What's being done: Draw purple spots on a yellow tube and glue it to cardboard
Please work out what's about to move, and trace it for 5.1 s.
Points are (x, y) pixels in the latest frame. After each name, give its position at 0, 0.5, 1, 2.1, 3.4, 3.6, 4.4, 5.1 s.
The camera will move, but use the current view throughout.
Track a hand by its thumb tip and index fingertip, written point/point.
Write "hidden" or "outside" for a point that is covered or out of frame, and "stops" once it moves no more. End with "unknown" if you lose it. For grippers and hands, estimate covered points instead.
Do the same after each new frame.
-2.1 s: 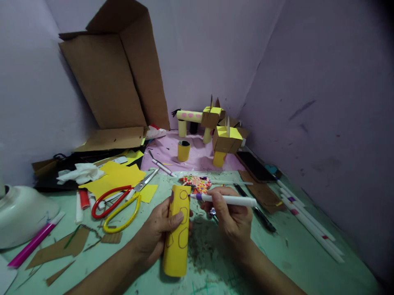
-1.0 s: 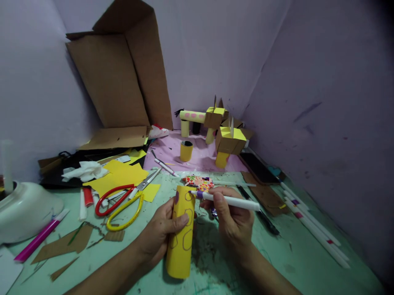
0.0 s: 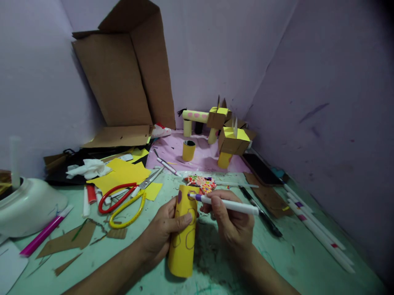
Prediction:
white marker with purple tip: (224, 203) (224, 205) (226, 204) (235, 201) (228, 201) (227, 202) stops
right hand: (212, 199)/(206, 201) (213, 199)/(206, 202) (216, 197)/(211, 203) (226, 193)/(217, 199) (218, 195)/(210, 197) (218, 196)/(210, 198) (216, 196)/(209, 195) (215, 198)/(209, 199)

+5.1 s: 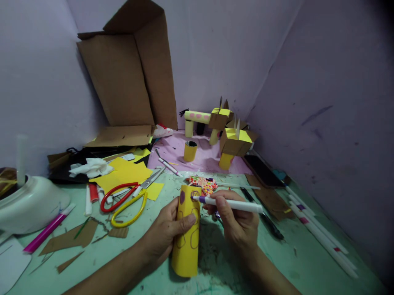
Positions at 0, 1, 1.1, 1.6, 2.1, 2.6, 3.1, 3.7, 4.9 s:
white marker with purple tip: (228, 203) (236, 201) (236, 203) (227, 206) (230, 204) (227, 205) (227, 203) (231, 203) (231, 200)
right hand: (218, 198)/(211, 199) (226, 195)/(218, 197) (225, 197)/(217, 198) (215, 202)/(209, 202) (218, 199)/(212, 202) (216, 200)/(210, 202) (217, 199)/(210, 199) (220, 197)/(213, 198) (221, 195)/(214, 195)

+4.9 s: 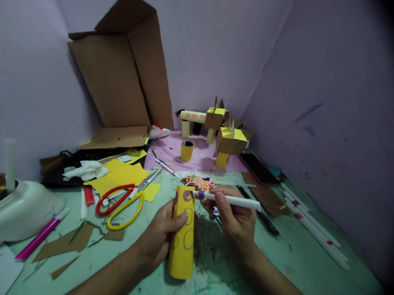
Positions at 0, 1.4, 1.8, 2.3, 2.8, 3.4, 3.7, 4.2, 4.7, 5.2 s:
left hand: (194, 214)/(192, 201) (193, 212)/(190, 194) stops

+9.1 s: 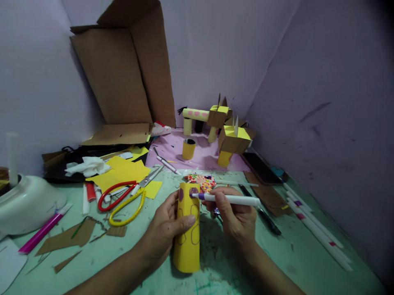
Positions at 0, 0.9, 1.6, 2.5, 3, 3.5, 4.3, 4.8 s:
right hand: (216, 194)/(210, 197) (224, 188)/(216, 195) (223, 190)/(215, 195) (220, 191)/(213, 194) (219, 192)/(213, 195) (220, 191)/(214, 191) (221, 192)/(214, 196) (224, 192)/(215, 199)

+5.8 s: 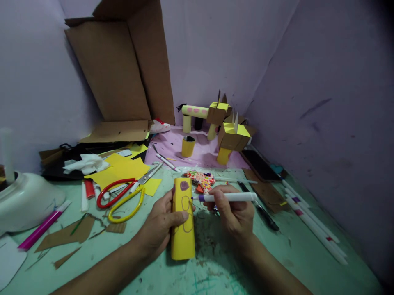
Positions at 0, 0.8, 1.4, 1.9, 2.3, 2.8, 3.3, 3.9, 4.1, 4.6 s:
white marker with purple tip: (224, 197) (217, 201) (218, 200) (217, 200) (217, 201) (218, 200) (220, 197) stops
right hand: (215, 192)/(208, 197) (206, 199)/(201, 200) (207, 196)/(202, 197) (207, 196)/(202, 201) (208, 196)/(202, 203) (209, 196)/(204, 203) (210, 193)/(204, 197) stops

